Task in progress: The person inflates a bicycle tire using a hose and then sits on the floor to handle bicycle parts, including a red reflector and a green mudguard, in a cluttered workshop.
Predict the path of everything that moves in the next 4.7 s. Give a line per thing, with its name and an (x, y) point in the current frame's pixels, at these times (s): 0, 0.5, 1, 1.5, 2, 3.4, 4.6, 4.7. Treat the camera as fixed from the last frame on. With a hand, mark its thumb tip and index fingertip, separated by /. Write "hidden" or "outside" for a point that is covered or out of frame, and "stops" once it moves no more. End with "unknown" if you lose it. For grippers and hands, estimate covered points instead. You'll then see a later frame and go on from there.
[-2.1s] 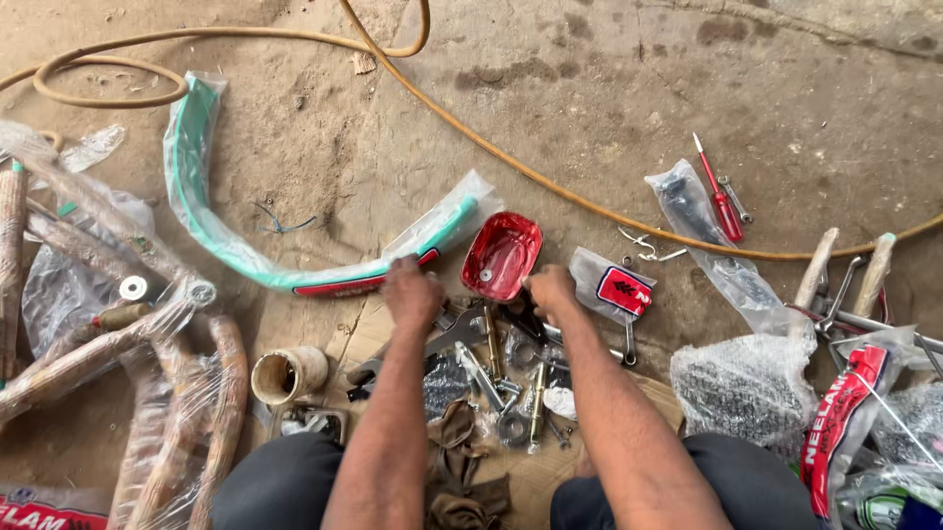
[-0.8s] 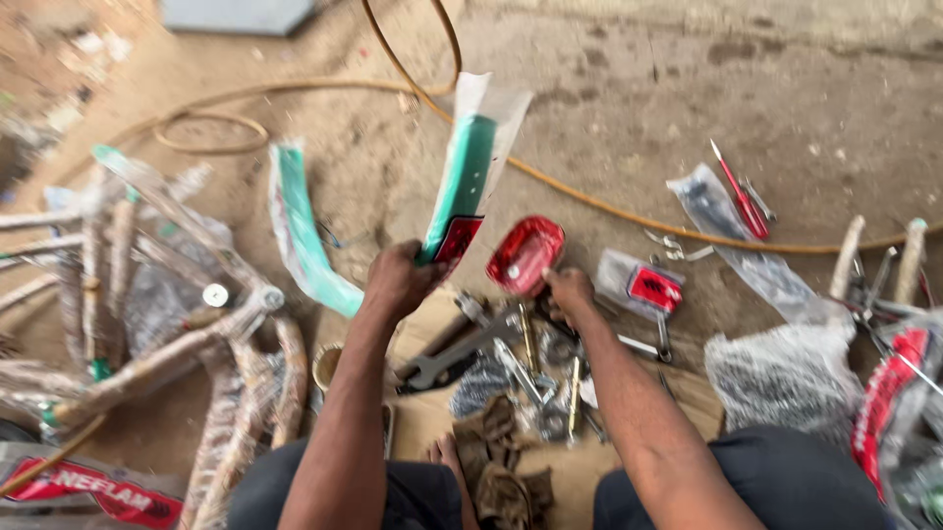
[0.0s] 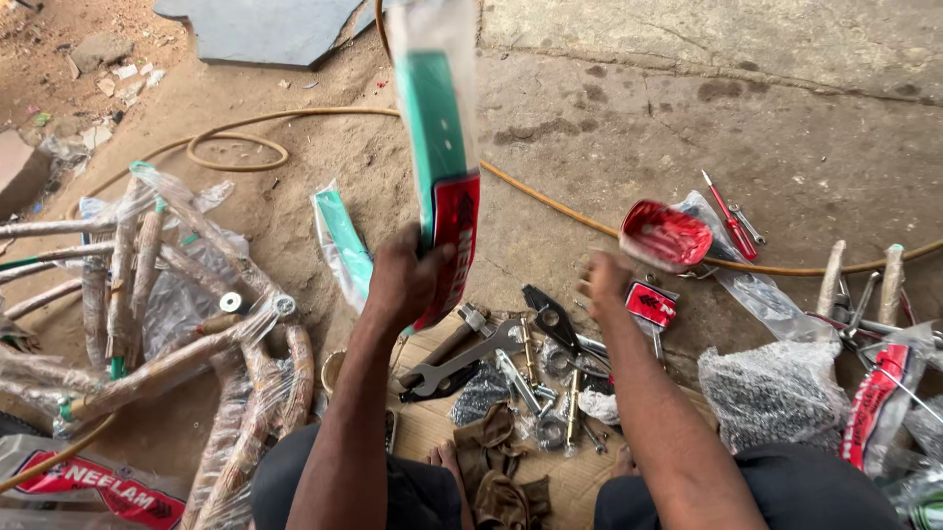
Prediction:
green mudguard in plastic sleeve: (405, 302) (487, 321) (493, 331) (466, 349) (398, 360) (395, 366) stops
U-shaped metal mudguard stay: hidden hidden hidden outside outside outside (915, 513) (900, 519)
left hand: (447, 251)/(437, 248) (548, 266)/(542, 253) (578, 259)/(570, 240) (542, 279)/(542, 262) (518, 316)/(518, 310) (557, 327)/(548, 323) (886, 402)/(863, 408) (838, 386)/(818, 392)
right hand: (577, 249)/(580, 255) (470, 318)/(503, 276) (481, 293)/(518, 246) (487, 337)/(486, 301) (579, 357)/(585, 337) (534, 375)/(534, 366) outside outside

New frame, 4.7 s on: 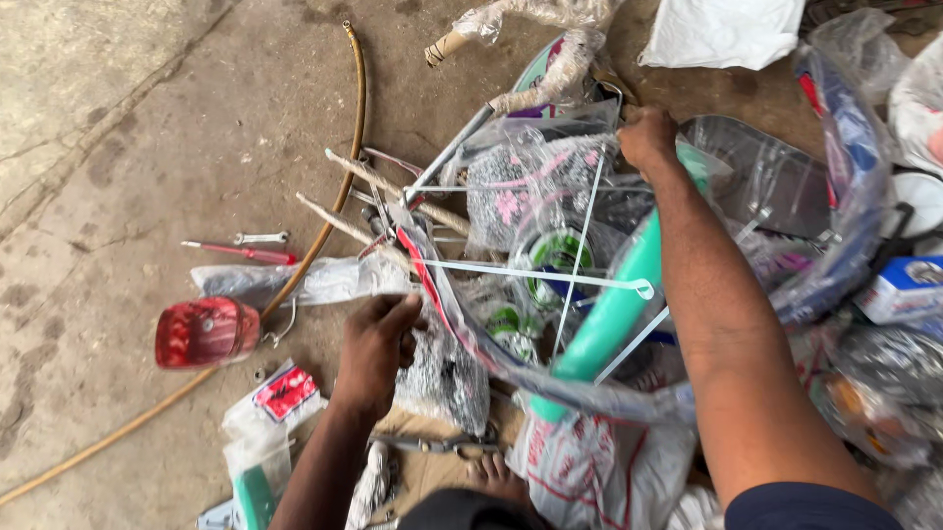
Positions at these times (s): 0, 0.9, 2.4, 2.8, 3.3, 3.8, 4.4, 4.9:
U-shaped metal mudguard stay: (584, 240) (595, 249) (123, 436) (283, 494) (331, 489) (318, 511) (304, 505) (311, 516)
left hand: (414, 299)/(422, 306) (384, 367)/(391, 376) outside outside outside outside/(152, 500) outside outside
right hand: (615, 125)/(618, 119) (597, 120)/(590, 128) outside (131, 529)/(120, 511) (182, 502)/(159, 470) outside outside/(141, 518) outside

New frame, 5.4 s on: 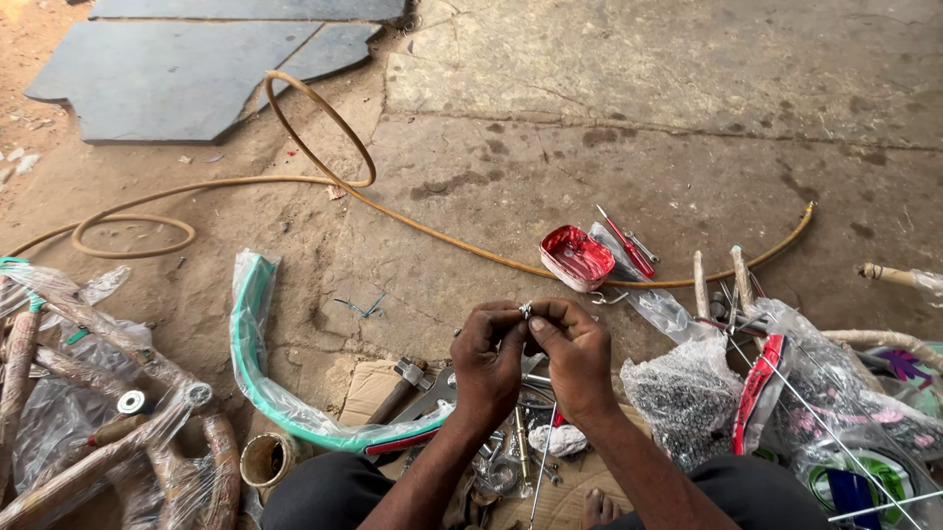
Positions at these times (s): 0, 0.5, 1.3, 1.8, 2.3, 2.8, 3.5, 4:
left hand: (524, 324)/(518, 322) (534, 337)/(526, 332) (527, 336)/(519, 330) (527, 334)/(519, 331) (520, 334)/(516, 319) (518, 335)/(524, 313) (515, 331)/(521, 312) (502, 327)/(493, 304)

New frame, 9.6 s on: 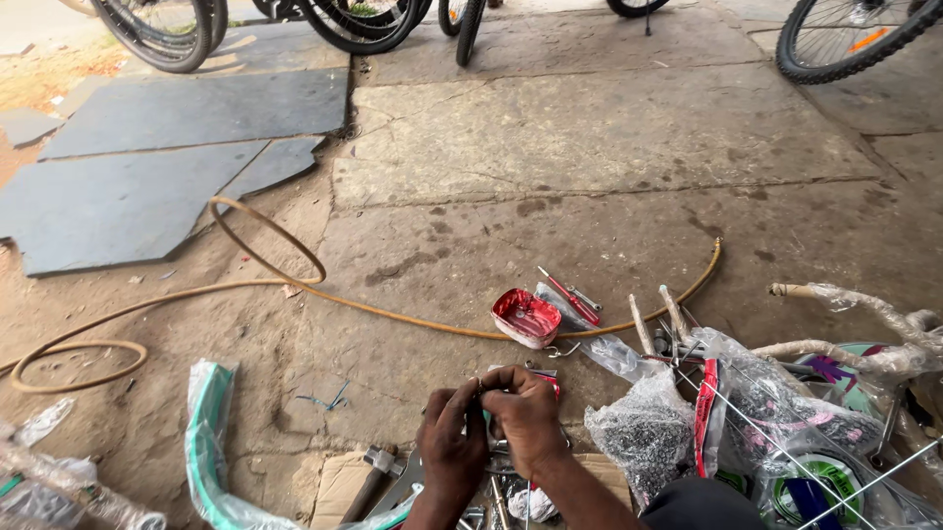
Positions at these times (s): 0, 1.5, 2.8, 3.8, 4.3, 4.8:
green mudguard in plastic sleeve: (218, 501) (218, 501) outside (392, 519) (396, 509) (408, 526)
U-shaped metal mudguard stay: (529, 489) (529, 485) (529, 514) stops
left hand: (474, 404)/(473, 379) (472, 401)/(475, 376) (468, 426)/(451, 439) (396, 411)/(399, 382) (378, 406)/(383, 391) (425, 394)/(425, 379)
right hand: (481, 394)/(480, 385) (475, 390)/(482, 388) (550, 374)/(554, 362) (466, 393)/(460, 382) (457, 399)/(454, 376) (459, 388)/(457, 370)

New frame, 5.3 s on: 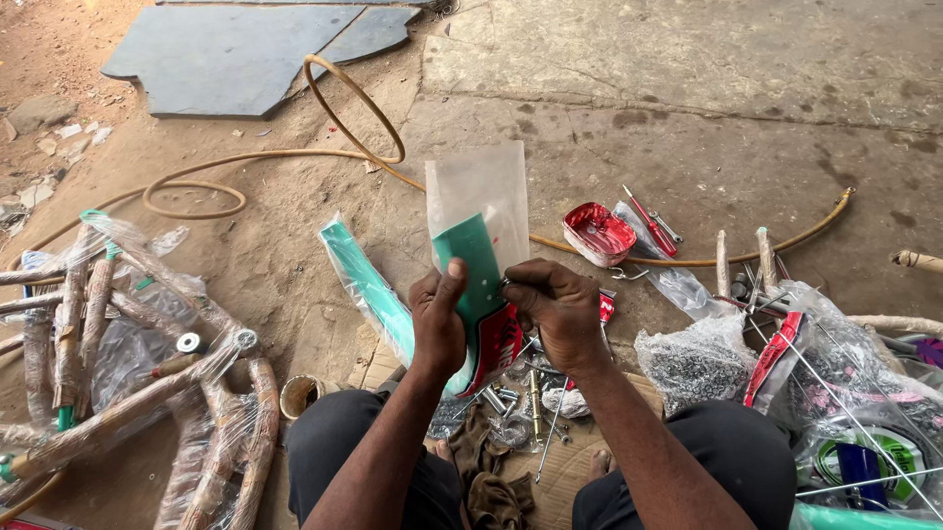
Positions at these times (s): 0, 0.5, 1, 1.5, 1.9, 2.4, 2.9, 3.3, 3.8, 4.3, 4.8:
small metal clamp plate: hidden hidden hidden hidden hidden hidden hidden (461, 271) (494, 275) hidden hidden
left hand: (458, 266)/(481, 282) (484, 272)/(487, 265) (461, 259)/(484, 272) (461, 259)/(485, 266) (467, 256)/(492, 269) (473, 253)/(498, 266) (472, 256)/(508, 259) (440, 252)/(463, 250) (484, 273)/(486, 257) (502, 277)/(511, 270) (515, 284)/(526, 274)
right hand: (512, 293)/(511, 276) (506, 290)/(503, 277) (504, 289)/(504, 275) (504, 294)/(504, 284) (513, 284)/(512, 277) (518, 280)/(517, 270) (516, 278)/(522, 241) (533, 275)/(530, 240) (540, 277)/(535, 241) (534, 283)/(532, 246) (535, 289)/(530, 253)

